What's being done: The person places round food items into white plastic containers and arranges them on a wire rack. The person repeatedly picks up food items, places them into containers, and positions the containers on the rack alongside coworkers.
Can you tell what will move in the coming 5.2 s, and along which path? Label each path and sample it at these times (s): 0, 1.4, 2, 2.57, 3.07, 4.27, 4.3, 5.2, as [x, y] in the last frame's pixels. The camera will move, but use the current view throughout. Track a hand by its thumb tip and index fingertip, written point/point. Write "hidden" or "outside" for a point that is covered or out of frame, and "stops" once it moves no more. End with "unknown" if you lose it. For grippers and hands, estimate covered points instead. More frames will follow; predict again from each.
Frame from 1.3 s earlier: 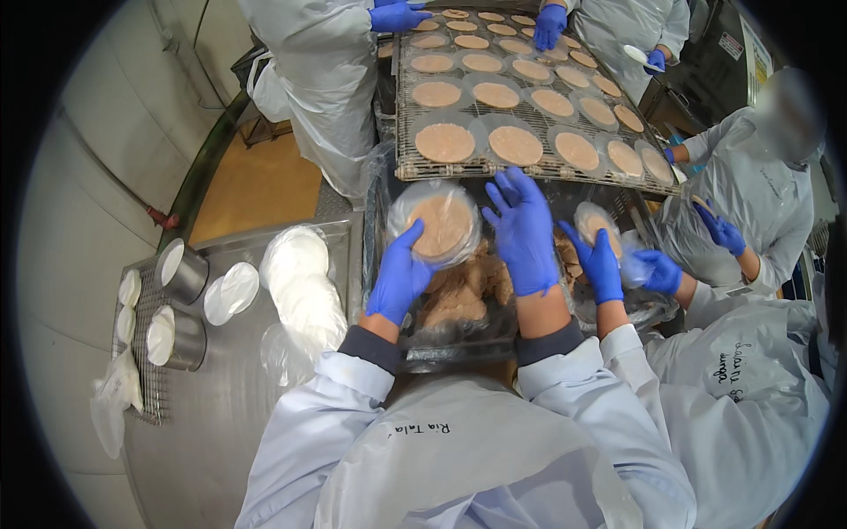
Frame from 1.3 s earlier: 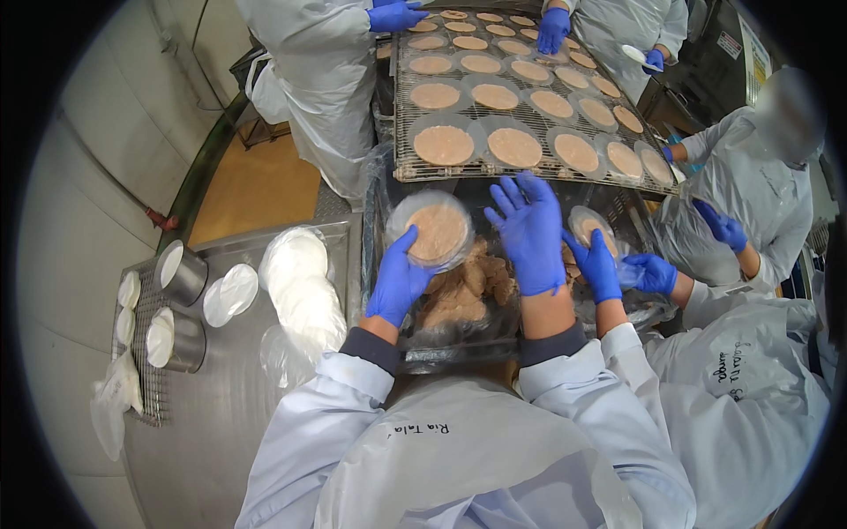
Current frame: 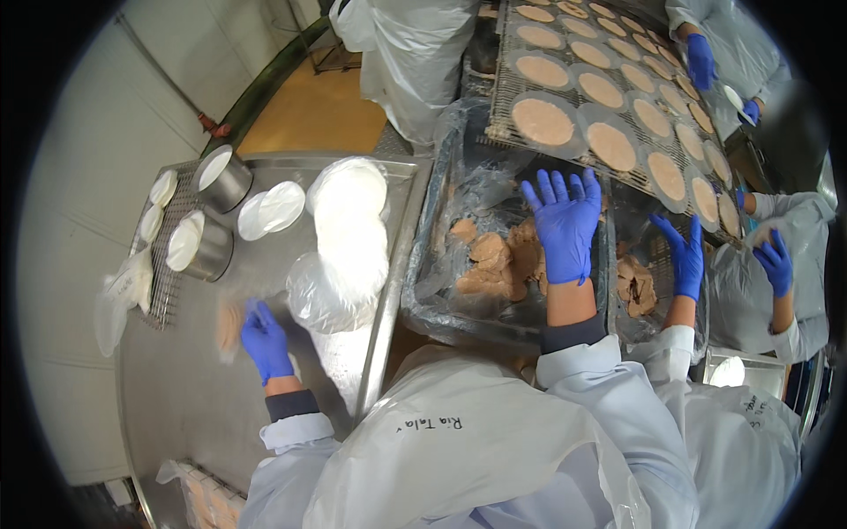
stack of pink patties on plastic discs: hidden [541, 138] [468, 193] [535, 135] [274, 274] hidden hidden hidden
pink patty on plastic disc: hidden [612, 159] [596, 86] hidden hidden hidden hidden hidden
pink patty on plastic disc: hidden hidden hidden [607, 156] [585, 201] [638, 169] [637, 167] hidden
left hand: [266, 288]/[269, 272] [520, 134]/[531, 136] [444, 179]/[458, 174] [509, 124]/[529, 124] [279, 287]/[289, 268] [466, 158]/[516, 163] [463, 157]/[514, 162] [510, 161]/[522, 160]
right hand: [587, 172]/[571, 172] [632, 198]/[611, 184] [557, 109]/[594, 84] [627, 181]/[603, 170] [589, 206]/[586, 194] [649, 196]/[635, 176] [663, 181]/[644, 156] [626, 163]/[633, 147]

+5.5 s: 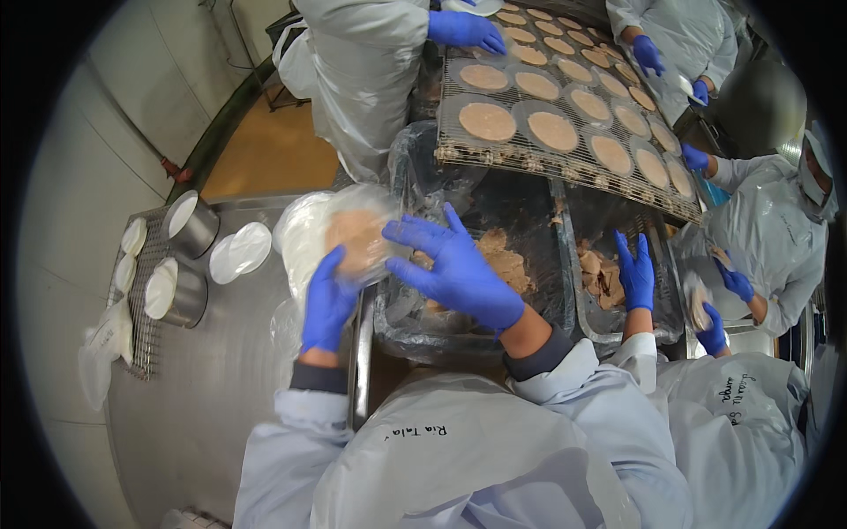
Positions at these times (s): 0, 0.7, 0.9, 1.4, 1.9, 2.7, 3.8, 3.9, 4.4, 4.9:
stack of pink patties on plastic discs: [357, 241] [183, 447] [183, 447] hidden hidden hidden hidden hidden hidden hidden
stack of pink patties on plastic discs: [487, 122] [494, 160] [510, 183] [403, 209] [499, 163] [397, 216] [192, 428] [192, 428] [192, 428] hidden
pink patty on plastic disc: [553, 130] [553, 130] [563, 193] hidden hidden hidden hidden hidden hidden hidden
stack of pink patties on plastic discs: hidden hidden hidden hidden hidden hidden [465, 201] [480, 214] [551, 191] [430, 242]
left hand: [338, 259]/[343, 242] [454, 156]/[465, 149] [478, 185]/[485, 175] [365, 199]/[390, 190] [482, 168]/[489, 161] [370, 200]/[393, 195] [300, 323]/[298, 318] [311, 272]/[315, 268] [472, 183]/[475, 174] [314, 339]/[310, 327]
right hand: [401, 265]/[399, 228] [596, 180]/[568, 185] [562, 187]/[550, 176] [535, 168]/[543, 151] [588, 196]/[555, 186] [469, 195]/[470, 180] [488, 206]/[482, 199] [499, 218]/[489, 209] [563, 199]/[557, 185] [447, 231]/[431, 229]

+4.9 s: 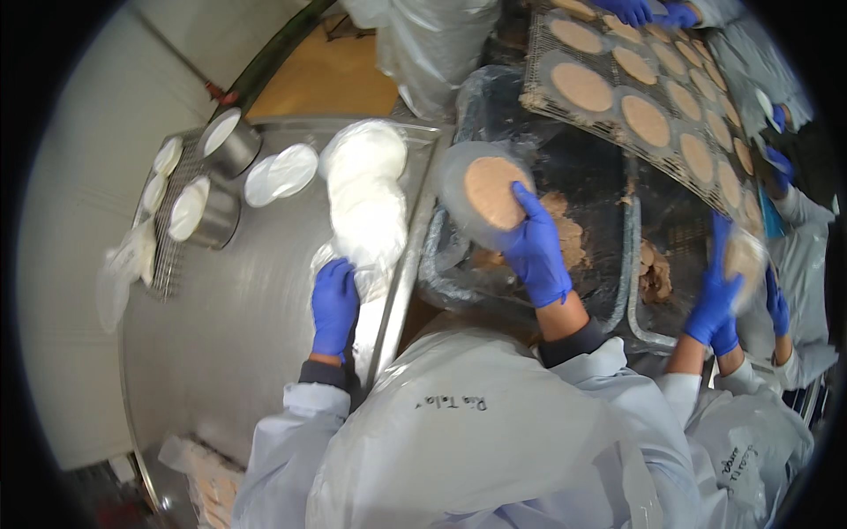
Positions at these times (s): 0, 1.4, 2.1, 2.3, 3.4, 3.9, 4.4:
stack of pink patties on plastic discs: [495, 192] [205, 374] [205, 374] [205, 374] hidden hidden hidden
stack of pink patties on plastic discs: hidden [579, 100] [578, 166] [520, 164] [509, 151] [590, 106] [263, 240]
pink patty on plastic disc: hidden hidden hidden hidden [655, 119] [637, 135] [587, 178]
left hand: [350, 276]/[348, 262] [294, 262]/[291, 246] [556, 150]/[563, 146] [502, 152]/[513, 152] [465, 143]/[487, 138] [559, 103]/[576, 104] [262, 247]/[274, 228]
right hand: [518, 185]/[500, 178] [658, 159]/[660, 152] [591, 180]/[583, 167] [601, 180]/[600, 168] [575, 111]/[578, 88] [615, 164]/[641, 127] [600, 183]/[590, 169]

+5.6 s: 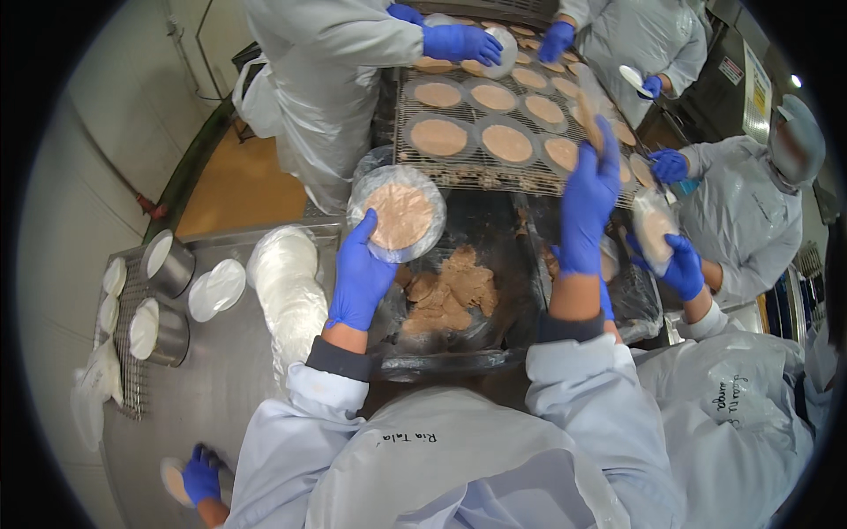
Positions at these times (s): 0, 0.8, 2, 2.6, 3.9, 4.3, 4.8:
stack of pink patties on plastic discs: [398, 216] [440, 186] [203, 476] hidden hidden hidden hidden
stack of pink patties on plastic discs: hidden hidden [420, 196] [404, 254] [441, 147] [447, 178] [329, 304]
left hand: [368, 210]/[388, 201] [435, 188]/[440, 181] [416, 193]/[424, 186] [386, 233]/[404, 232] [289, 352]/[290, 345] [407, 187]/[426, 175] [324, 311]/[338, 298]
right hand: [580, 143]/[588, 126] [532, 193]/[525, 186] [518, 197]/[505, 197] [527, 188]/[510, 177] [418, 189]/[439, 154] [532, 196]/[513, 191] [536, 165]/[528, 156]

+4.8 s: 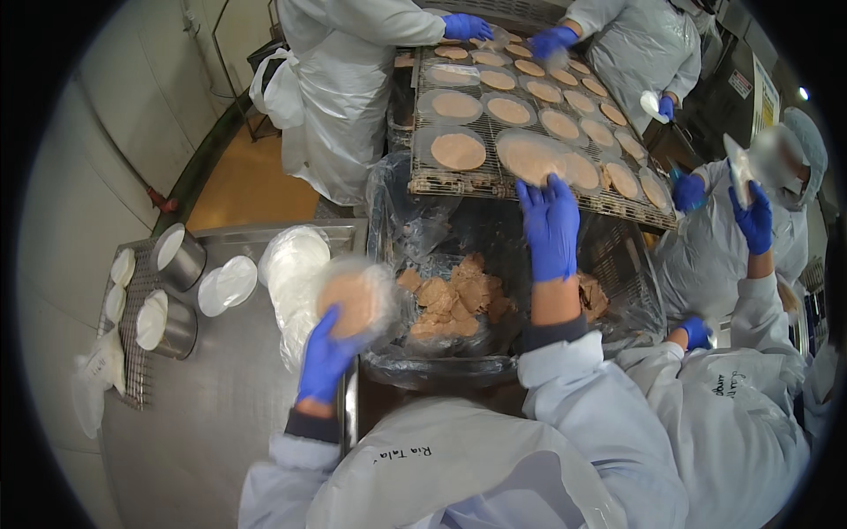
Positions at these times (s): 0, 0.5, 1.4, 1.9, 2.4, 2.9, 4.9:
stack of pink patties on plastic discs: [351, 302] [222, 425] stops
stack of pink patties on plastic discs: [458, 151] [458, 151] [440, 233] [476, 199] [393, 252] [199, 468] [199, 468]
stack of pink patties on plastic discs: hidden hidden hidden hidden [463, 175] [463, 175] [472, 237]
left hand: [338, 310]/[352, 298] [356, 250]/[362, 240] [399, 219]/[428, 221] [455, 191]/[458, 183] [383, 249]/[382, 237] [354, 249]/[365, 239] [407, 214]/[454, 215]
right hand: [551, 177]/[543, 168] [561, 205]/[541, 196] [486, 195]/[513, 181] [568, 204]/[545, 190] [419, 247]/[426, 232] [528, 191]/[507, 189] [502, 229]/[501, 213]

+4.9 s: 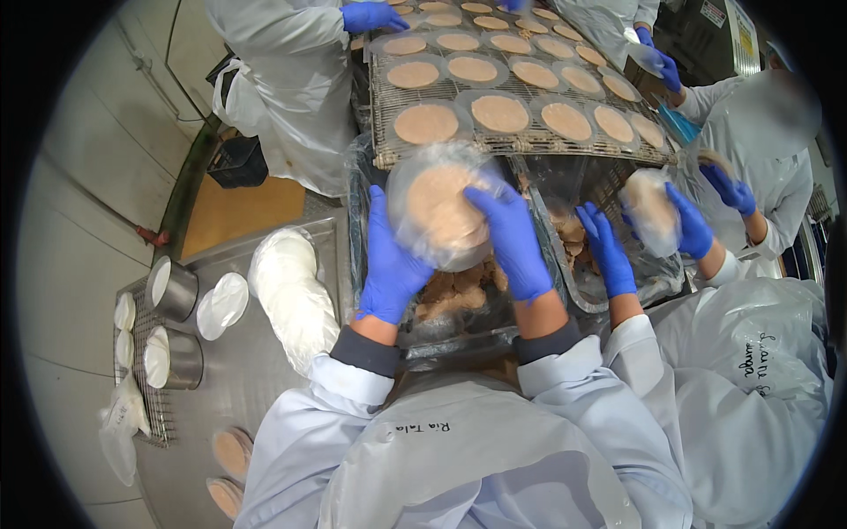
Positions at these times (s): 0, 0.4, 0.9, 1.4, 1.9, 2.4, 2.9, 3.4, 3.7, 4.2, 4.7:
stack of pink patties on plastic discs: [443, 205] [422, 170] [206, 376] [232, 453] stops
pink patty on plastic disc: [500, 112] [500, 112] [495, 190] [422, 195] [513, 181] hidden hidden hidden hidden hidden hidden
stack of pink patties on plastic discs: hidden hidden hidden [425, 138] [432, 212] [378, 229] [430, 168] [297, 285] [264, 356] [232, 448] [232, 448]
pink patty on plastic disc: hidden hidden hidden hidden hidden hidden [410, 113] [410, 113] [410, 113] [432, 185] hidden
pink patty on plastic disc: hidden hidden hidden hidden hidden hidden [477, 100] [477, 100] [477, 100] [511, 156] [373, 272]
left hand: [373, 195]/[426, 184] [392, 155]/[425, 150] [215, 379]/[218, 361] [295, 253]/[293, 242] [406, 212]/[418, 201] [344, 222]/[371, 210] [414, 174]/[424, 164] [278, 286]/[292, 270] [182, 412]/[179, 400] [430, 187]/[434, 174] [321, 352]/[318, 340]
right hand: [480, 189]/[478, 172] [533, 166]/[516, 164] [533, 187]/[521, 182] [497, 181]/[472, 180] [535, 189]/[532, 180] [542, 155]/[517, 145] [544, 171]/[503, 158] [360, 234]/[344, 225] [490, 155]/[476, 160] [529, 159]/[513, 150] [424, 234]/[394, 239]

